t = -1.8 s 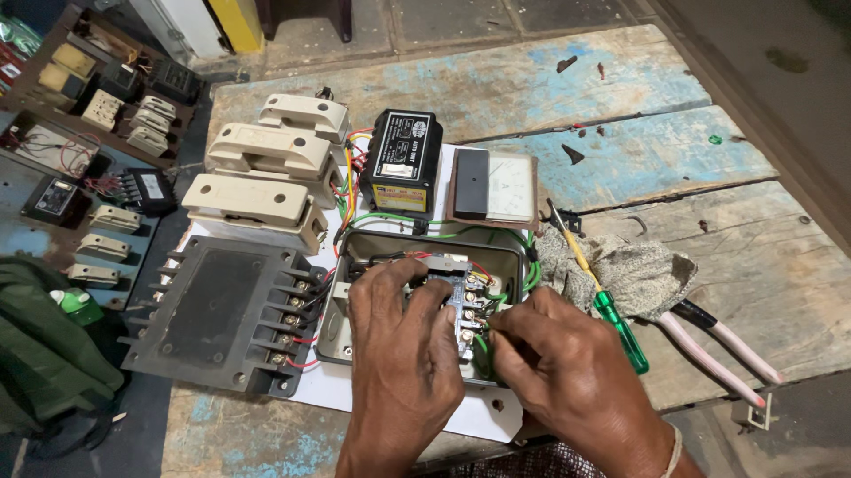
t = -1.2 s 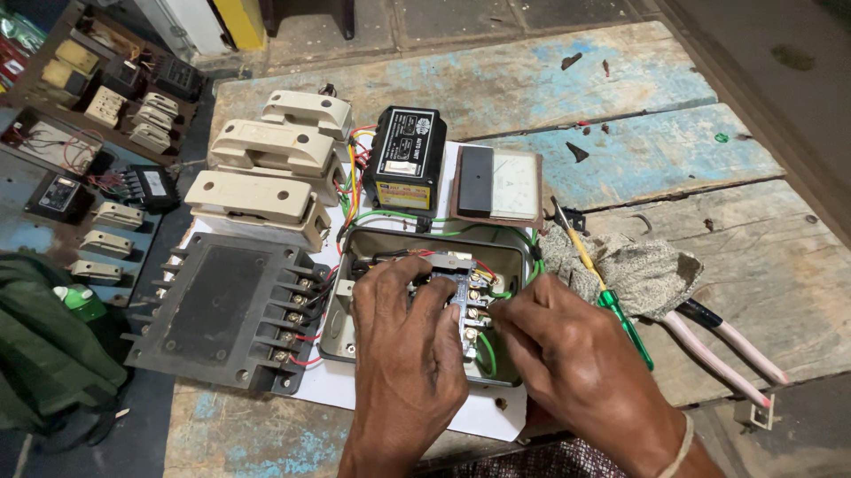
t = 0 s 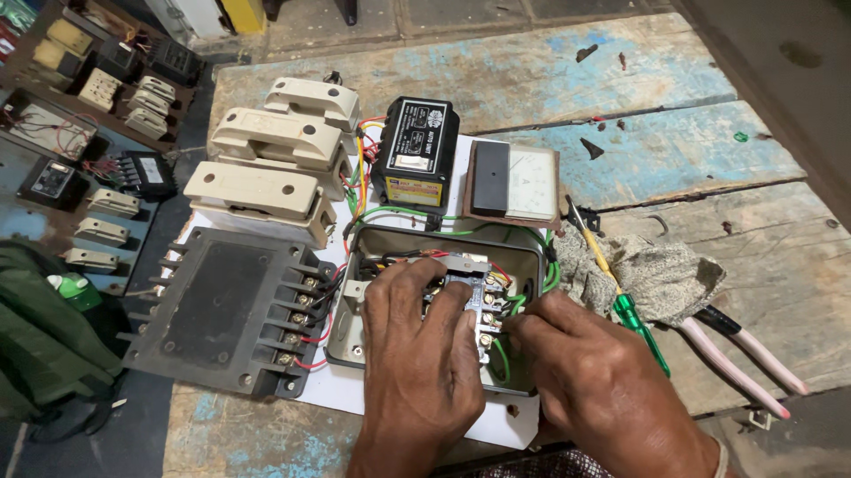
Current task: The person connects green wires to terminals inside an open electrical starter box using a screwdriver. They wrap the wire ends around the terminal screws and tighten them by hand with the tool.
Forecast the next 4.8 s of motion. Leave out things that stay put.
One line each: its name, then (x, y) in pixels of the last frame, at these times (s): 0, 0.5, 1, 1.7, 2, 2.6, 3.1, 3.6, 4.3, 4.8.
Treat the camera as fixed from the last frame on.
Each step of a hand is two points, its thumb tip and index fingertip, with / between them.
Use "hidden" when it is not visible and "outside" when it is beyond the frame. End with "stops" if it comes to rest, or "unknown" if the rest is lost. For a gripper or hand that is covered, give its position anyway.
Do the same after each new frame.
green-handled screwdriver with yellow shaft: (616, 285) (616, 285) (616, 285) (616, 285) (616, 285) (616, 285) (616, 285) (620, 295) (706, 267) (683, 299)
grey speckled rag: (646, 276) (646, 276) (646, 276) (646, 276) (646, 276) (646, 276) (646, 276) (630, 304) (633, 352) (633, 352)
left hand: (467, 320)/(465, 286) (467, 321)/(465, 285) (468, 319)/(467, 286) (467, 319)/(464, 283) (467, 322)/(463, 286) (466, 322)/(464, 288) (465, 320)/(461, 286) (470, 322)/(460, 291) (524, 341)/(439, 270) (524, 345)/(437, 275)
right hand: (541, 366)/(515, 328) (545, 364)/(513, 321) (517, 335)/(514, 318) (515, 345)/(516, 318) (514, 343)/(519, 318) (518, 326)/(519, 301) (505, 320)/(514, 304) (634, 315)/(649, 311) (796, 275)/(804, 269) (837, 255)/(835, 228)

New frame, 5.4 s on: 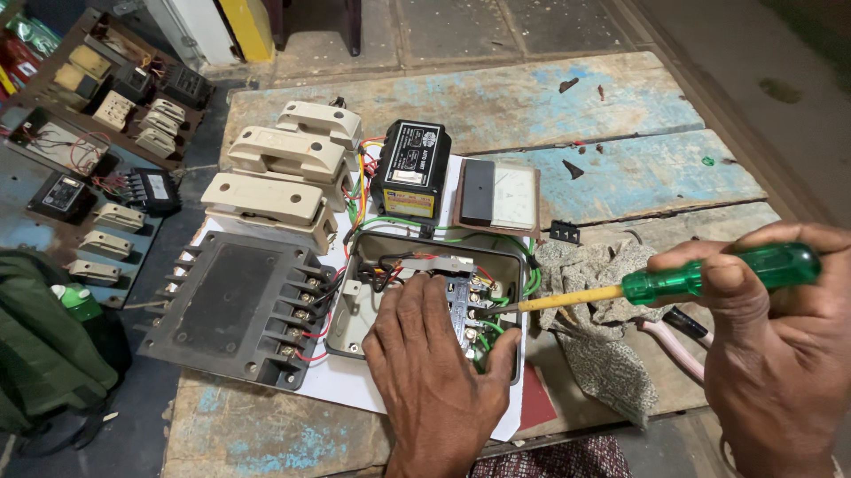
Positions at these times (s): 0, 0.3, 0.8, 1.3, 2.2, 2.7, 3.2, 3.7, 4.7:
green-handled screwdriver with yellow shaft: (622, 289) (618, 290) (600, 288) (529, 256) (524, 270) (517, 270) (501, 269) (514, 266) (497, 279)
right hand: (721, 253)/(749, 248) (720, 256)/(750, 249) (675, 256)/(723, 211) (538, 208)/(557, 114) (531, 240)/(532, 157) (542, 248)/(522, 143) (494, 238)/(499, 151) (512, 216)/(534, 137) (497, 231)/(514, 149)

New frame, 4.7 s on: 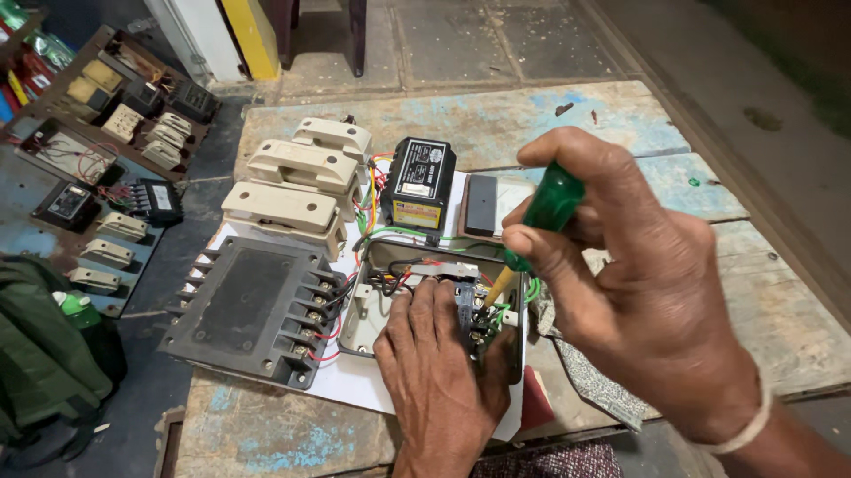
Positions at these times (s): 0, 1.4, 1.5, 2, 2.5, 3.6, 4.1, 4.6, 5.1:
green-handled screwdriver with yellow shaft: (519, 256) (499, 258) (498, 246) (477, 259) (474, 247) (488, 254) (488, 273) (662, 254) (611, 285)
left hand: (502, 336)/(438, 283) (495, 345)/(435, 284) (500, 335)/(435, 281) (496, 337)/(436, 281) (493, 337)/(428, 282) (455, 383)/(397, 327) (454, 385)/(398, 330) (453, 378)/(393, 327) (453, 374)/(395, 331)
right hand: (508, 227)/(525, 156) (535, 149)/(549, 213) (529, 112)/(543, 183) (511, 181)/(535, 230) (480, 119)/(506, 197) (548, 107)/(540, 186) (529, 129)/(539, 212) (661, 138)/(647, 184) (537, 292)/(544, 289)

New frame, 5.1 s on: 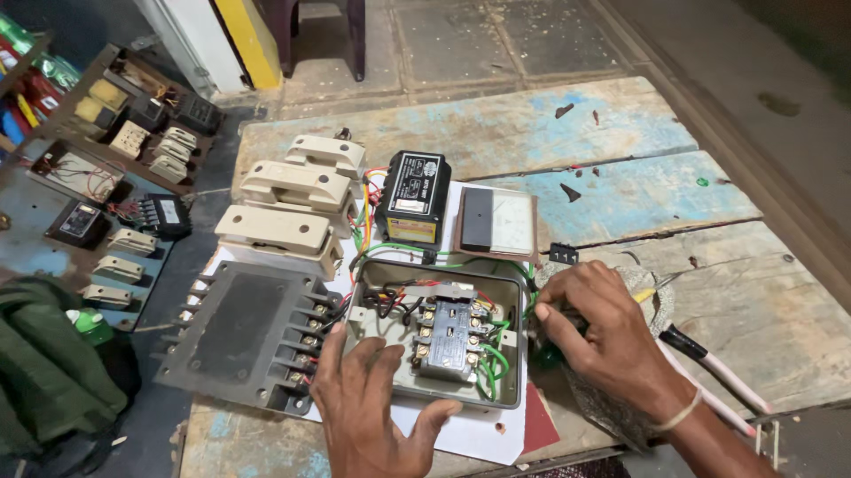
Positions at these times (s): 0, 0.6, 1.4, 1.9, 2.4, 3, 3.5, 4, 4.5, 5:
green wire: (501, 325) (490, 312) (497, 326) (496, 319) (494, 315) (494, 303) (492, 313) stops
left hand: (454, 399)/(395, 355) (460, 401)/(399, 351) (459, 402)/(399, 352) (458, 398)/(397, 352) (459, 398)/(399, 352) (456, 398)/(398, 354) (485, 360)/(476, 317) (480, 337)/(490, 296) (488, 341)/(492, 311) (479, 353)/(453, 271)
right hand: (539, 313)/(546, 308) (498, 316)/(498, 309) (510, 329)/(503, 313) (502, 310)/(503, 307) (496, 319)/(499, 309) (506, 298)/(491, 306) (500, 320)/(497, 314) (503, 330)/(499, 317) (505, 328)/(497, 316) (508, 327)/(502, 309)

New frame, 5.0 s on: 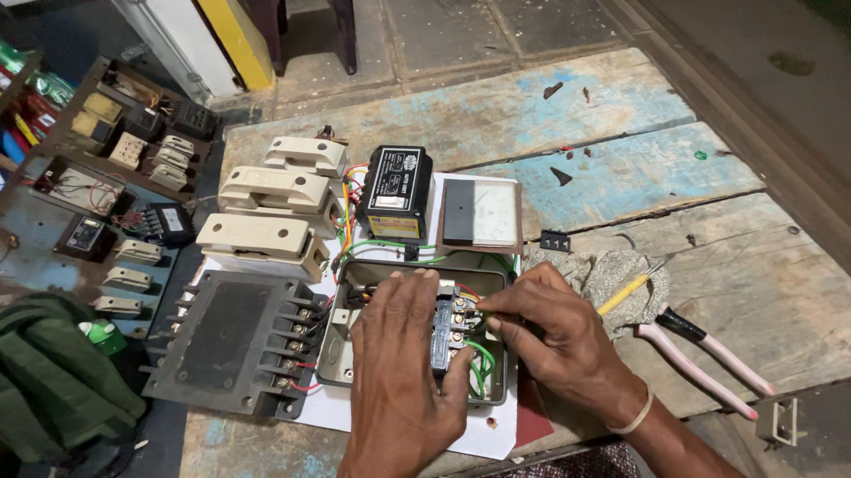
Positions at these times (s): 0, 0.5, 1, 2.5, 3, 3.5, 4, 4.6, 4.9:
green-handled screwdriver with yellow shaft: (601, 311) (601, 311) (601, 311) (577, 316) (651, 241) (549, 241) (545, 250) (498, 287) (456, 291)
left hand: (462, 355)/(426, 273) (466, 356)/(431, 276) (468, 355)/(432, 278) (448, 359)/(433, 293) (430, 343)/(434, 297) (438, 344)/(437, 296) (437, 345)/(436, 295) (436, 347)/(432, 297) (424, 353)/(429, 296)
right hand: (494, 325)/(485, 306) (508, 334)/(486, 307) (502, 323)/(494, 299) (608, 327)/(591, 284) (692, 203)/(779, 76) (576, 205)/(634, 115) (569, 213)/(633, 123) (569, 226)/(566, 200) (507, 152)/(492, 242)

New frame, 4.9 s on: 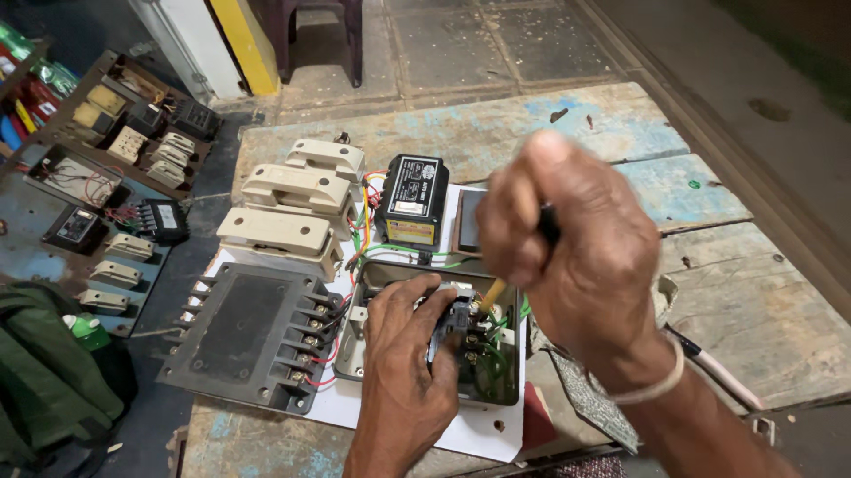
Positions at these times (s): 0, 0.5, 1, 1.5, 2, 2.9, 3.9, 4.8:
green-handled screwdriver with yellow shaft: (511, 272) (528, 254) (528, 263) (530, 272) (536, 286) (534, 291) (561, 287) (633, 328)
left hand: (441, 347)/(449, 293) (452, 341)/(451, 294) (452, 341)/(451, 295) (451, 344)/(450, 294) (451, 342)/(450, 295) (451, 342)/(452, 295) (455, 343)/(451, 294) (458, 344)/(457, 292)
right hand: (555, 158)/(532, 236) (558, 178)/(579, 199) (532, 240)/(541, 204) (543, 290)/(510, 193) (547, 279)/(527, 212) (516, 302)/(502, 225) (578, 283)/(562, 218) (659, 360)/(658, 337)

